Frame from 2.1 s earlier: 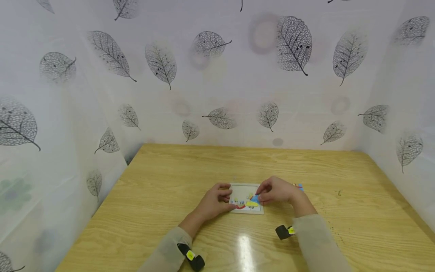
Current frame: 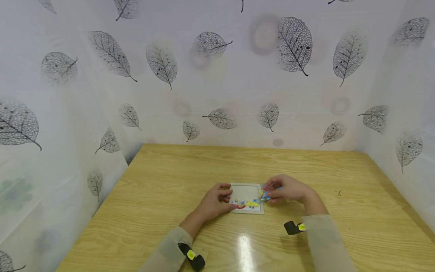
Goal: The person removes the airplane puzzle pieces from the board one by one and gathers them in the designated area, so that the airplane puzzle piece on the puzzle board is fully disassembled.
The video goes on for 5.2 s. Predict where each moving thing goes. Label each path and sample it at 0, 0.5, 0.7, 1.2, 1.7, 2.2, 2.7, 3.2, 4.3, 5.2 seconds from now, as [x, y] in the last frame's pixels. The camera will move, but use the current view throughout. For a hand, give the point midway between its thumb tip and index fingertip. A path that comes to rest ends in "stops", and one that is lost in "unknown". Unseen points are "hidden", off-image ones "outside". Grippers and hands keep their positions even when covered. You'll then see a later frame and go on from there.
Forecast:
blue puzzle piece: [264, 196] [276, 193] [280, 192] [290, 192] [302, 193] [303, 198] stops
right hand: [266, 194] [278, 191] [281, 190] [292, 189] [305, 191] [306, 198] [303, 196] [292, 187] [261, 192] [239, 199]

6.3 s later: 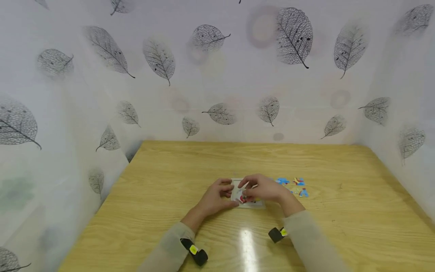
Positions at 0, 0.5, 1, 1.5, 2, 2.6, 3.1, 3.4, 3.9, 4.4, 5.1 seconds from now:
white puzzle piece with red patch: [241, 198] [248, 197] [258, 200] [268, 202] [271, 204] [270, 205] hidden hidden hidden hidden hidden
right hand: [241, 192] [253, 194] [261, 199] [270, 200] [272, 203] [271, 204] [265, 201] [259, 200] [250, 201] [252, 200] [257, 200]

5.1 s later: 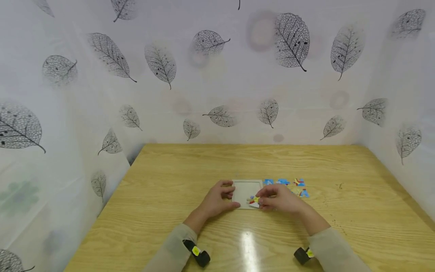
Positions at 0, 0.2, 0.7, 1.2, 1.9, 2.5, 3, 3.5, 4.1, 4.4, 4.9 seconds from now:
yellow and white puzzle piece with red stripe: [254, 201] [257, 201] [267, 204] [280, 203] [288, 203] [288, 205] [287, 204] hidden hidden hidden hidden
right hand: [258, 200] [261, 201] [271, 204] [283, 201] [290, 203] [291, 204] [288, 201] [276, 201] [258, 200] [257, 202] [260, 198]

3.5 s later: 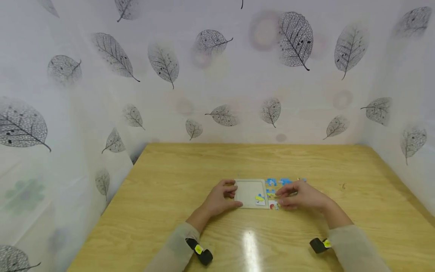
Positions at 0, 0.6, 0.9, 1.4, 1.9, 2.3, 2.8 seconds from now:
white and yellow corner puzzle piece: [260, 200] [260, 200] [260, 200] [261, 198] [267, 198] [274, 198] [293, 199]
right hand: [279, 201] [260, 199] [259, 201] [262, 198] [266, 198] [275, 199] [293, 199]

